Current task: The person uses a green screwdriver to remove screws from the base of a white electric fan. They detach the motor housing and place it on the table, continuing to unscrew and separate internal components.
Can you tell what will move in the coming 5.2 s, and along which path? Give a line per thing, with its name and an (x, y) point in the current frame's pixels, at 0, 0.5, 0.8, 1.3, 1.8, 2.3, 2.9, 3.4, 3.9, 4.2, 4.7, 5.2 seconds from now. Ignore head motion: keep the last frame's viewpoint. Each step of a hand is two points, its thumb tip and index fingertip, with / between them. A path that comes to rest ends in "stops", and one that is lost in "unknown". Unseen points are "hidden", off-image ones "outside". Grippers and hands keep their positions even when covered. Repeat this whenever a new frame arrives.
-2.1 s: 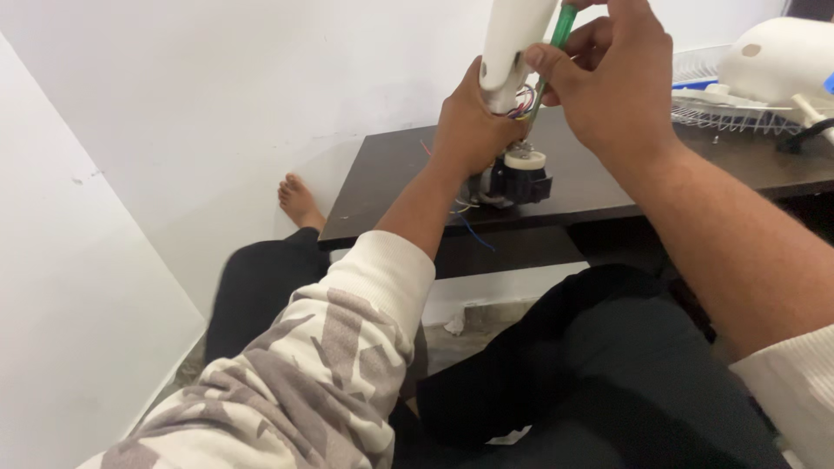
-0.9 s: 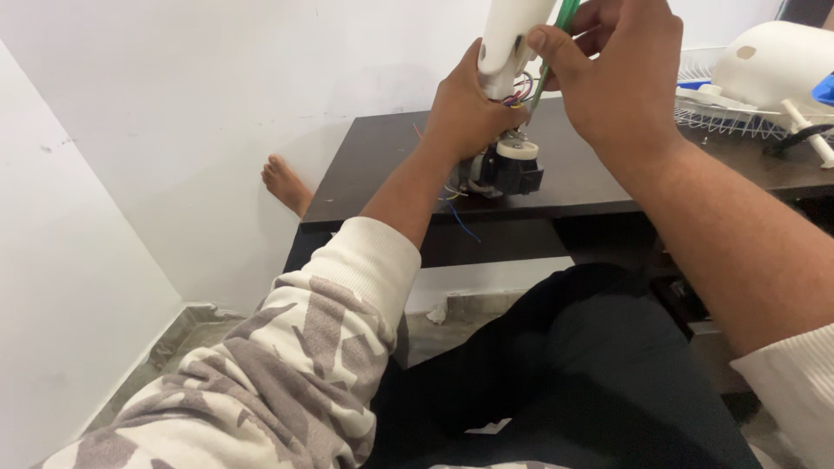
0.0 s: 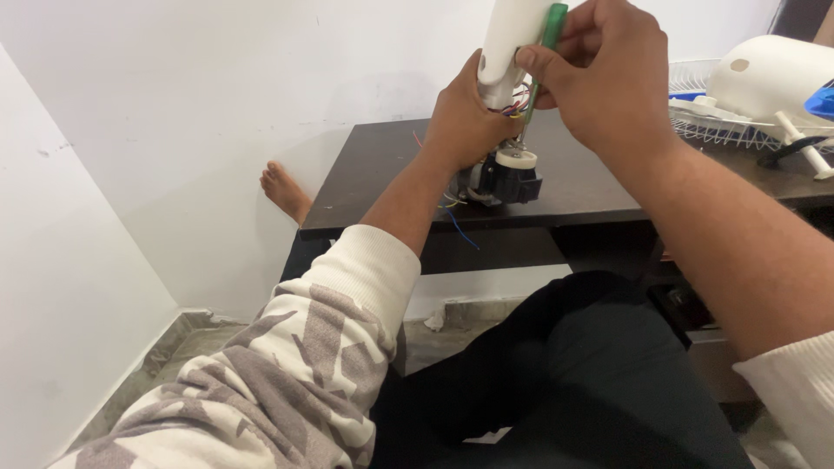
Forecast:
green screwdriver: (542, 59) (552, 68) (550, 73) (551, 68) (560, 72) (550, 62) (552, 60) (546, 64) (560, 65) (560, 66) (552, 65) (558, 71)
right hand: (526, 46)/(554, 40) (543, 51)/(548, 64) (544, 55)/(536, 72) (533, 60)/(534, 71) (553, 68)/(572, 19) (532, 65)/(564, 6) (518, 77)/outside (514, 102)/outside (523, 123)/outside (528, 122)/outside (518, 123)/(583, 1) (533, 110)/(582, 10)

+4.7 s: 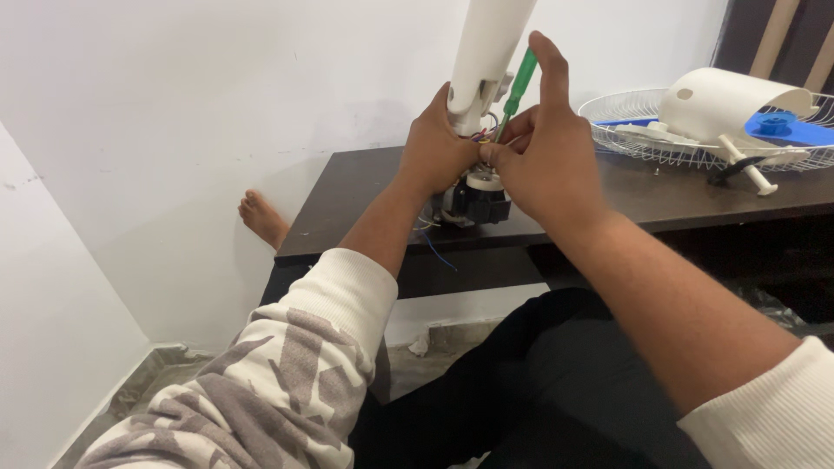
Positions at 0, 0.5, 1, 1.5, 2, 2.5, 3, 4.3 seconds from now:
right hand: (487, 150)/(539, 39) (500, 137)/(539, 47) (506, 124)/(539, 42) (504, 107)/(544, 45) (491, 87)/(528, 88) (523, 92)/(522, 52) (513, 81)/(524, 77) (508, 90)/(530, 65)

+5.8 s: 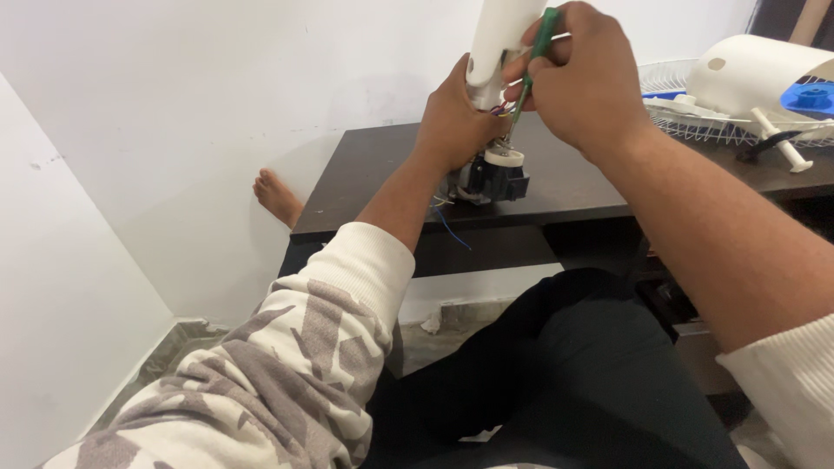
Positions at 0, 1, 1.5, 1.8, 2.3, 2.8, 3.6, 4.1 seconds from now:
right hand: (537, 58)/(530, 38) (523, 61)/(549, 14) (516, 64)/(543, 1) (529, 66)/outside (515, 79)/(557, 6) (518, 48)/(546, 12) (525, 51)/(558, 15) (537, 48)/(547, 7)

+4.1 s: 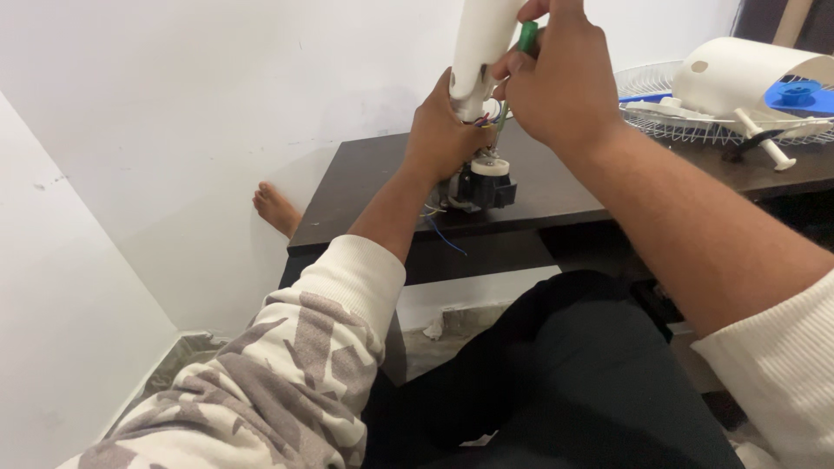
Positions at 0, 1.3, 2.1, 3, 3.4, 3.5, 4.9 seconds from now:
green screwdriver: (517, 70) (512, 63) (525, 69) (583, 58) (522, 174) stops
right hand: (519, 55)/(527, 17) (500, 57)/(515, 23) (528, 60)/(532, 19) (573, 38)/(615, 30) (523, 161)/(537, 149) (526, 142)/(538, 135) (577, 158)/(578, 150)

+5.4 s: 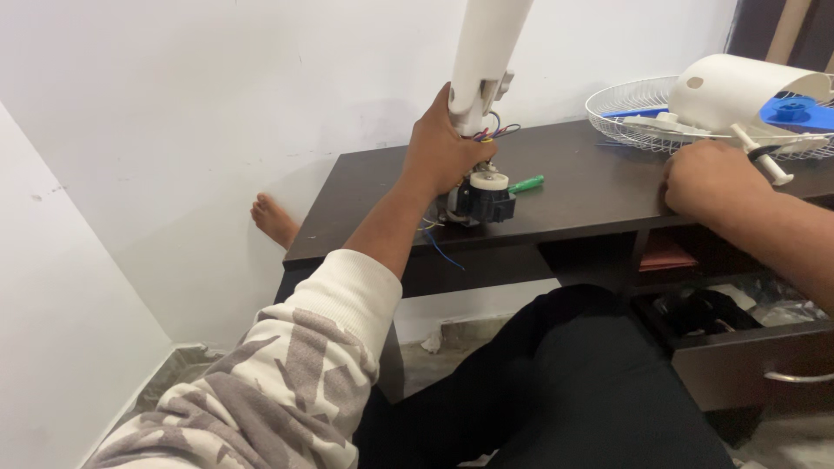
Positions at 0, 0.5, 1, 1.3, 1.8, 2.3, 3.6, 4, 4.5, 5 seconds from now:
right hand: (677, 194)/(672, 193) (673, 190)/(667, 185) (672, 198)/(668, 199) (659, 208)/(663, 212) (633, 195)/(657, 193) (630, 187)/(648, 181) (475, 180)/(501, 174) (477, 178)/(510, 173) (495, 187)/(516, 166) (480, 182)/(519, 177)

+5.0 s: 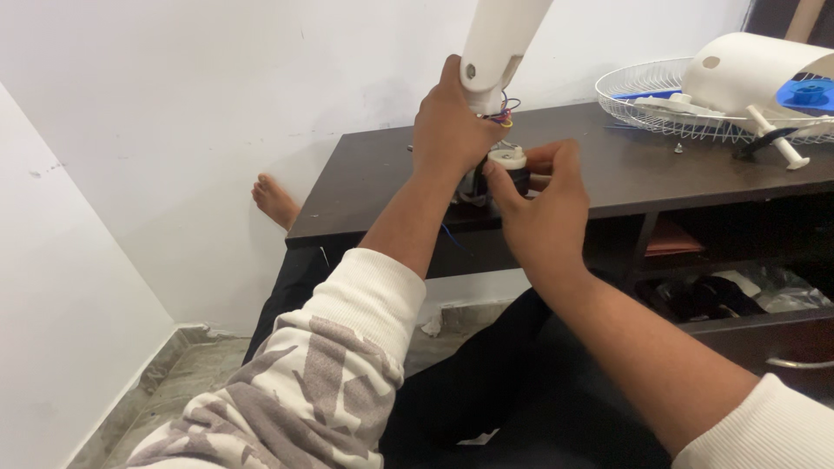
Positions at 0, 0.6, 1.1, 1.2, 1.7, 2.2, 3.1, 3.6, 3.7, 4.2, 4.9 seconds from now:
green screwdriver: (529, 167) (529, 167) (564, 152) (587, 118) (518, 100) (516, 101) (505, 100) (508, 98) (510, 98) (520, 95) (519, 92)
white fan stand with motor: (487, 95) (469, 100) (470, 105) (469, 104) (465, 107) (466, 107) (464, 107) (468, 107) stops
left hand: (508, 123)/(472, 77) (496, 118)/(458, 72) (487, 120)/(453, 67) (486, 122)/(447, 65) (491, 111)/(448, 74) (493, 114)/(446, 69) (492, 119)/(447, 72) (501, 126)/(454, 74) (503, 125)/(454, 71) (502, 151)/(452, 72) (525, 179)/(446, 58)
right hand: (487, 163)/(527, 158) (546, 149)/(554, 121) (579, 133)/(581, 138) (592, 80)/(596, 83) (519, 63)/(527, 47) (514, 65)/(523, 46) (489, 70)/(518, 63) (486, 66)/(511, 48) (494, 71)/(513, 56) (506, 66)/(528, 57) (506, 62)/(523, 62)

